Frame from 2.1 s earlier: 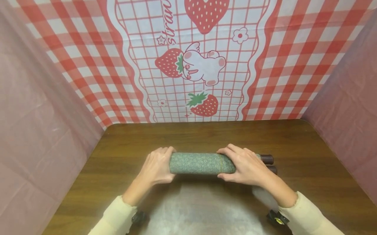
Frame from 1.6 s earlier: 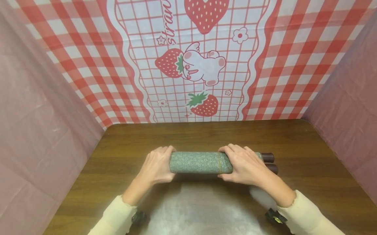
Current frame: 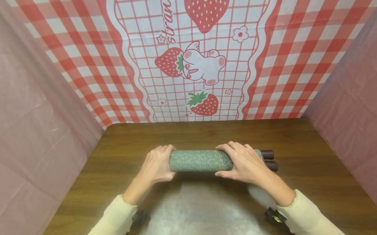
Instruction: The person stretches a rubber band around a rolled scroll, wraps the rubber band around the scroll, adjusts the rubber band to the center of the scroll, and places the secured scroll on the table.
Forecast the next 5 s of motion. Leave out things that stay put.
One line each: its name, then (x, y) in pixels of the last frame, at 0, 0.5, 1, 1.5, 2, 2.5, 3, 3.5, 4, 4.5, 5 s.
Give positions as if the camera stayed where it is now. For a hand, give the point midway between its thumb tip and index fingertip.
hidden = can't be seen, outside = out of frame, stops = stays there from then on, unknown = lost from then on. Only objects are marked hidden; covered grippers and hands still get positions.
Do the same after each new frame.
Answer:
yellow rubber band: (219, 160) (220, 161) (221, 160) (219, 161) (218, 161) (216, 160) (216, 160) (216, 161) (214, 160) (213, 160) (211, 159)

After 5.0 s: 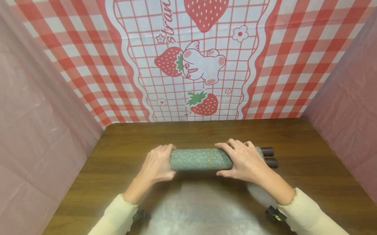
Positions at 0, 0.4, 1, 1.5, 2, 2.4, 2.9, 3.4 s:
green patterned rolled scroll: (208, 159) (205, 158) (207, 153) (208, 144) (207, 142) (207, 146) stops
yellow rubber band: (210, 159) (207, 158) (210, 153) (210, 144) (209, 142) (208, 147) stops
left hand: (179, 159) (176, 159) (184, 156) (188, 145) (191, 143) (191, 146) stops
right hand: (220, 158) (229, 158) (230, 153) (230, 143) (228, 142) (226, 146) stops

